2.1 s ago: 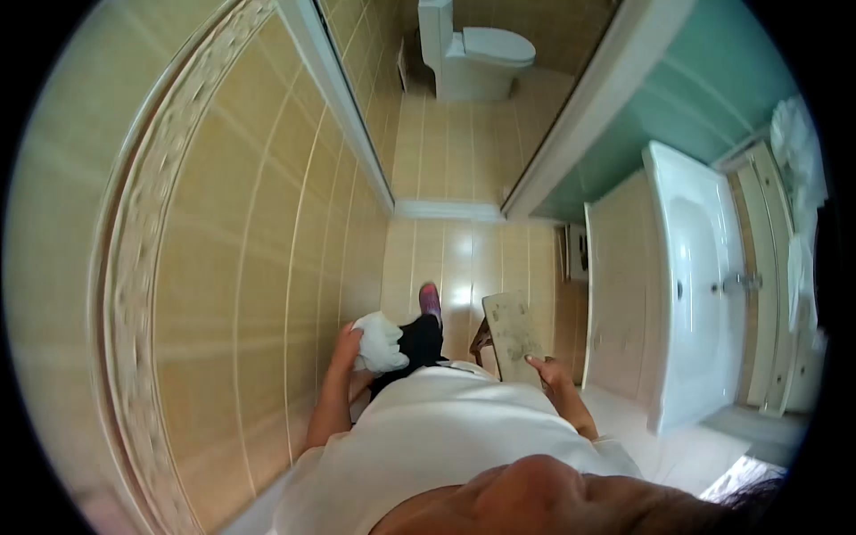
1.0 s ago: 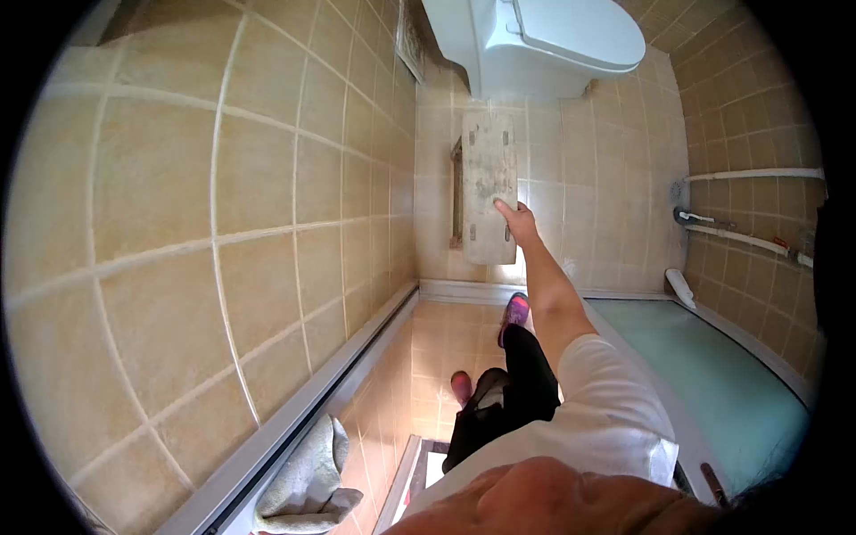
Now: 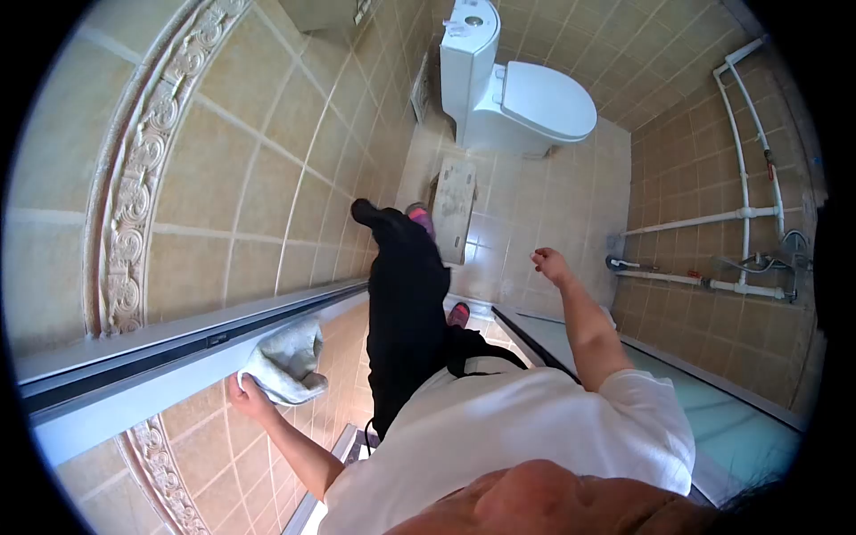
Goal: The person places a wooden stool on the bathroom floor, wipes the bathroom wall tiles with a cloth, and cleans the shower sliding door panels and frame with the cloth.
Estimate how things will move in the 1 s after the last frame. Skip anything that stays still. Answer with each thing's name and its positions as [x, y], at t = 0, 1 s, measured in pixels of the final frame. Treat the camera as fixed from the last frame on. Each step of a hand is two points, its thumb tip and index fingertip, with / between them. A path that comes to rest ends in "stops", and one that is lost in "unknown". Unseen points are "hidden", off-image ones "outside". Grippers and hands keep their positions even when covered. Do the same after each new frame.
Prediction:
pale cleaning cloth: [286, 362] [222, 7]
left hand: [244, 378]/[236, 366] [176, 44]/[177, 30]

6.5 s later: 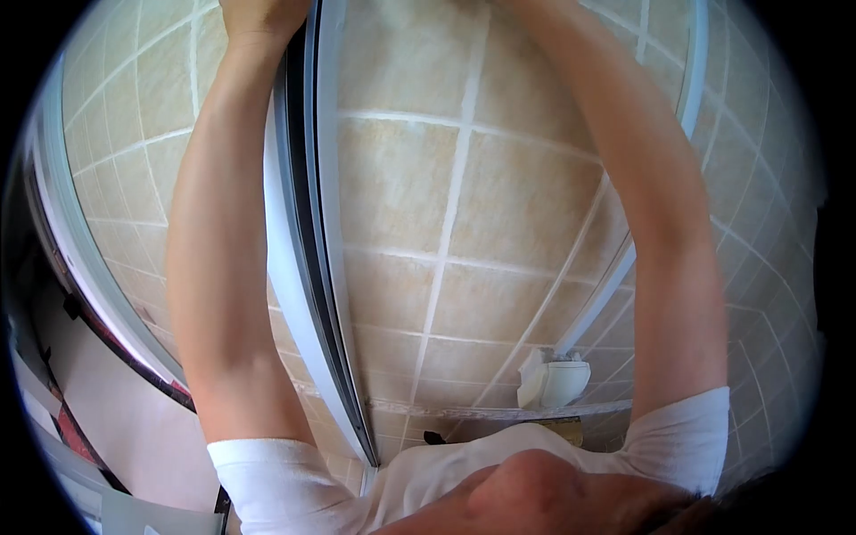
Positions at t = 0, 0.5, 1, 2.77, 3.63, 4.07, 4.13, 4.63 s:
pale cleaning cloth: hidden [392, 266] [415, 23] hidden hidden [389, 284] [406, 344] [555, 154]

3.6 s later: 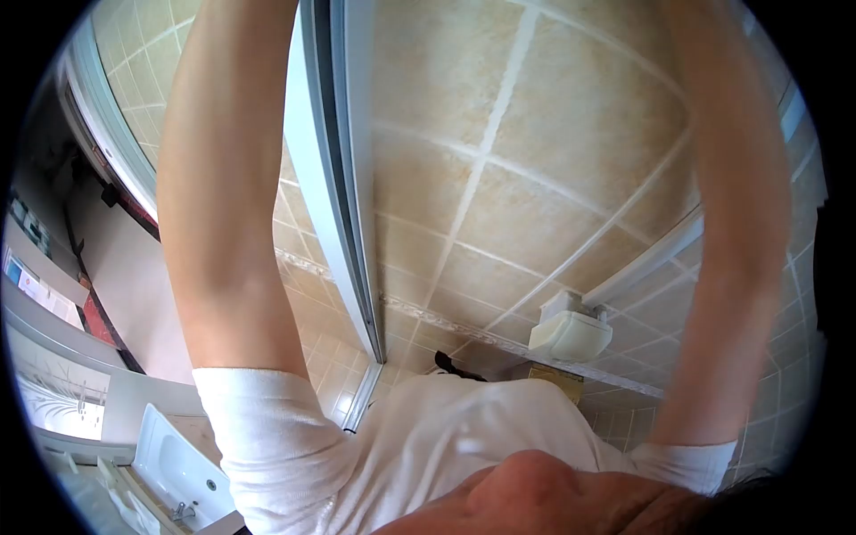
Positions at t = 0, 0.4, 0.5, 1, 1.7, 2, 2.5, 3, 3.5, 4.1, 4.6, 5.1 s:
pale cleaning cloth: hidden [422, 174] [426, 245] [649, 70] [710, 152] hidden hidden hidden hidden hidden hidden [675, 284]

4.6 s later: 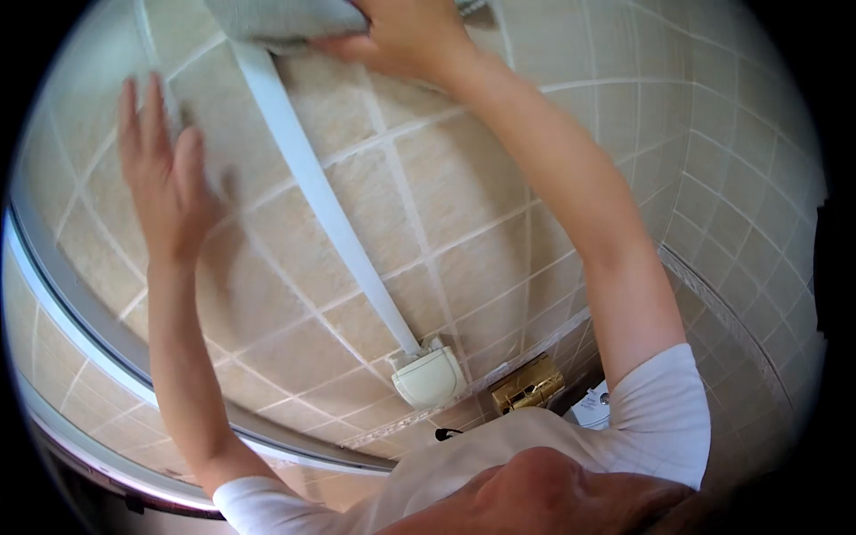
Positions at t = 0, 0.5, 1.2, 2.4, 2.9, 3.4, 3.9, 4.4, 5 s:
pale cleaning cloth: [301, 19] [441, 269] [630, 98] [476, 220] [632, 90] [691, 42] [682, 52] outside [674, 184]
left hand: [188, 127]/[160, 70] [247, 93]/[217, 39] [319, 78]/[304, 17] [296, 94]/[298, 32] unknown
right hand: [333, 53]/outside [453, 301]/[412, 302] [596, 80]/[622, 77] [470, 241]/[477, 201] unknown

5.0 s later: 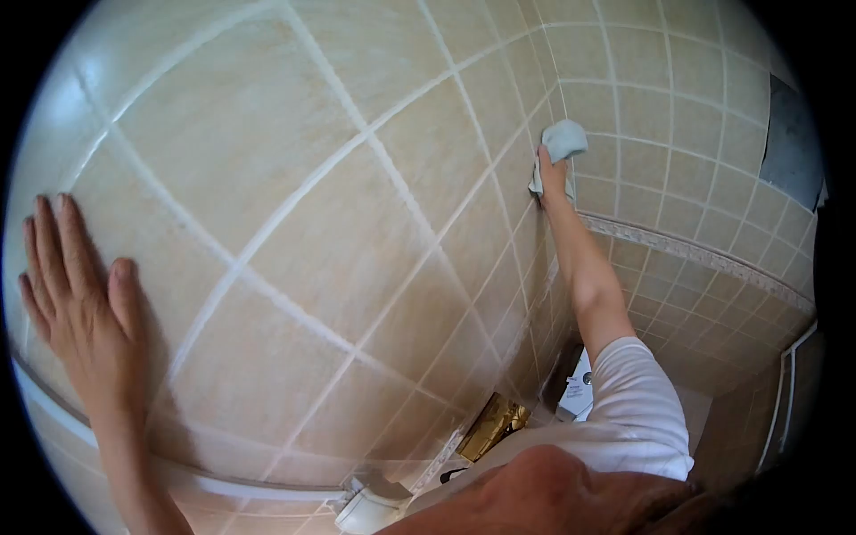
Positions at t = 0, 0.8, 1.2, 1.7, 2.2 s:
pale cleaning cloth: [560, 150] [533, 217] [430, 128] [57, 216] hidden
left hand: [100, 258]/[65, 199] [105, 258]/[66, 196] [102, 299]/[48, 221] [115, 475]/[59, 446] unknown
right hand: [537, 141]/[550, 141] [497, 236]/[513, 220] [402, 173]/[442, 129] [96, 260]/[46, 211] unknown

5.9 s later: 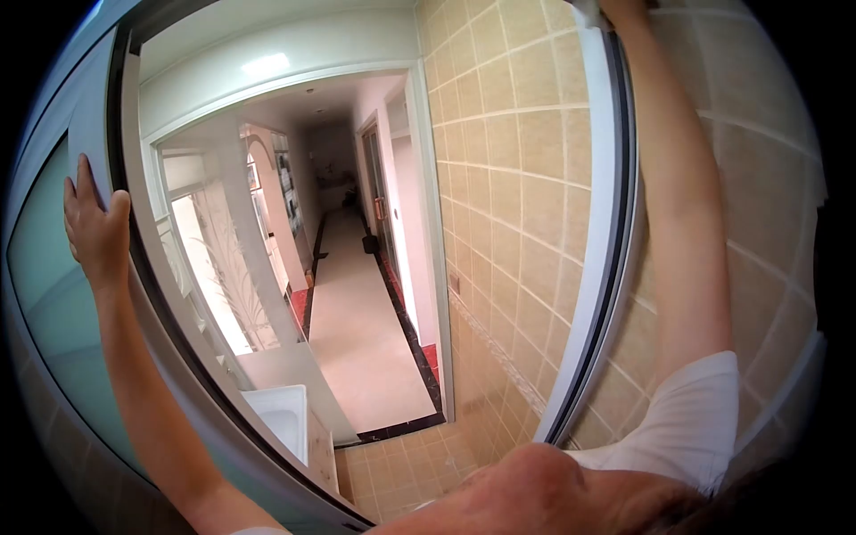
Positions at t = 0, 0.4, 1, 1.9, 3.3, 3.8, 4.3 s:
pale cleaning cloth: [588, 11] [591, 26] [594, 52] [631, 93] [627, 106] [642, 101] [653, 89]
frosted glass sliding door: [74, 328] [74, 328] [74, 328] [74, 328] [77, 334] [175, 284] [348, 299]

